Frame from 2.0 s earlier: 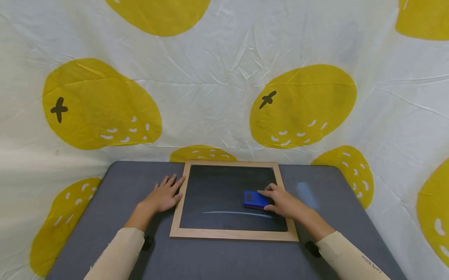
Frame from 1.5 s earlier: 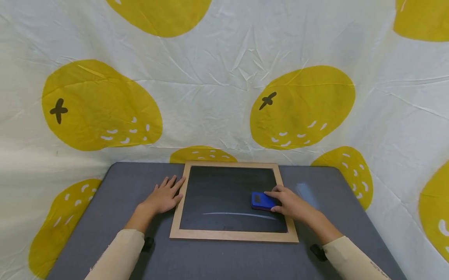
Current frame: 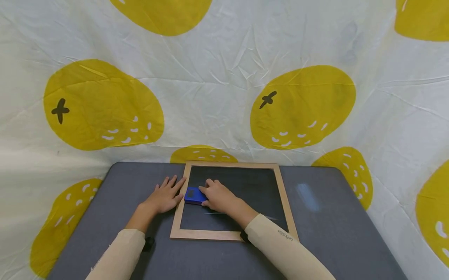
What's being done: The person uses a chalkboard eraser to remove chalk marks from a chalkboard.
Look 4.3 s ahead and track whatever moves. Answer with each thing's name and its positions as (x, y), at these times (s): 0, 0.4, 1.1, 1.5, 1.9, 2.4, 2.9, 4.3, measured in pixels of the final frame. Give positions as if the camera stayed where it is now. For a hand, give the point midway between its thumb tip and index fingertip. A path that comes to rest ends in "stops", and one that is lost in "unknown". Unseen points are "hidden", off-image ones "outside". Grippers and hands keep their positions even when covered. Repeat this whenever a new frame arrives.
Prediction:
blue chalkboard eraser: (197, 195) (196, 195) (216, 196) (238, 197) (258, 198) (264, 199) (265, 208) (261, 216)
right hand: (204, 197) (203, 196) (224, 197) (246, 199) (267, 200) (273, 200) (274, 209) (270, 217)

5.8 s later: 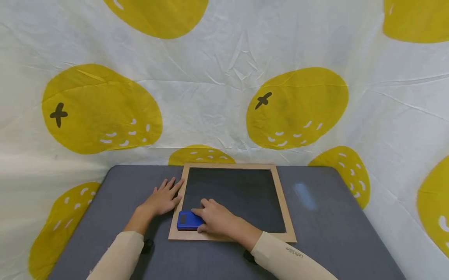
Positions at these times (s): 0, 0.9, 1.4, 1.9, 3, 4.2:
blue chalkboard eraser: (191, 221) (232, 219) (264, 222) (266, 221) (201, 220) (206, 216)
right hand: (197, 222) (239, 220) (273, 223) (274, 222) (208, 220) (214, 217)

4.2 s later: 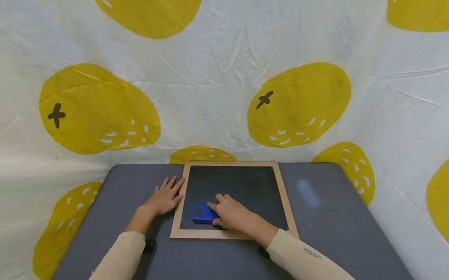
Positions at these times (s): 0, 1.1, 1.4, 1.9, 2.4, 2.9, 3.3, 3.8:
blue chalkboard eraser: (206, 214) (261, 209) (265, 207) (265, 205) (276, 191) (296, 180) (308, 180) (310, 187)
right hand: (213, 214) (269, 210) (273, 211) (274, 207) (285, 194) (306, 185) (318, 184) (320, 192)

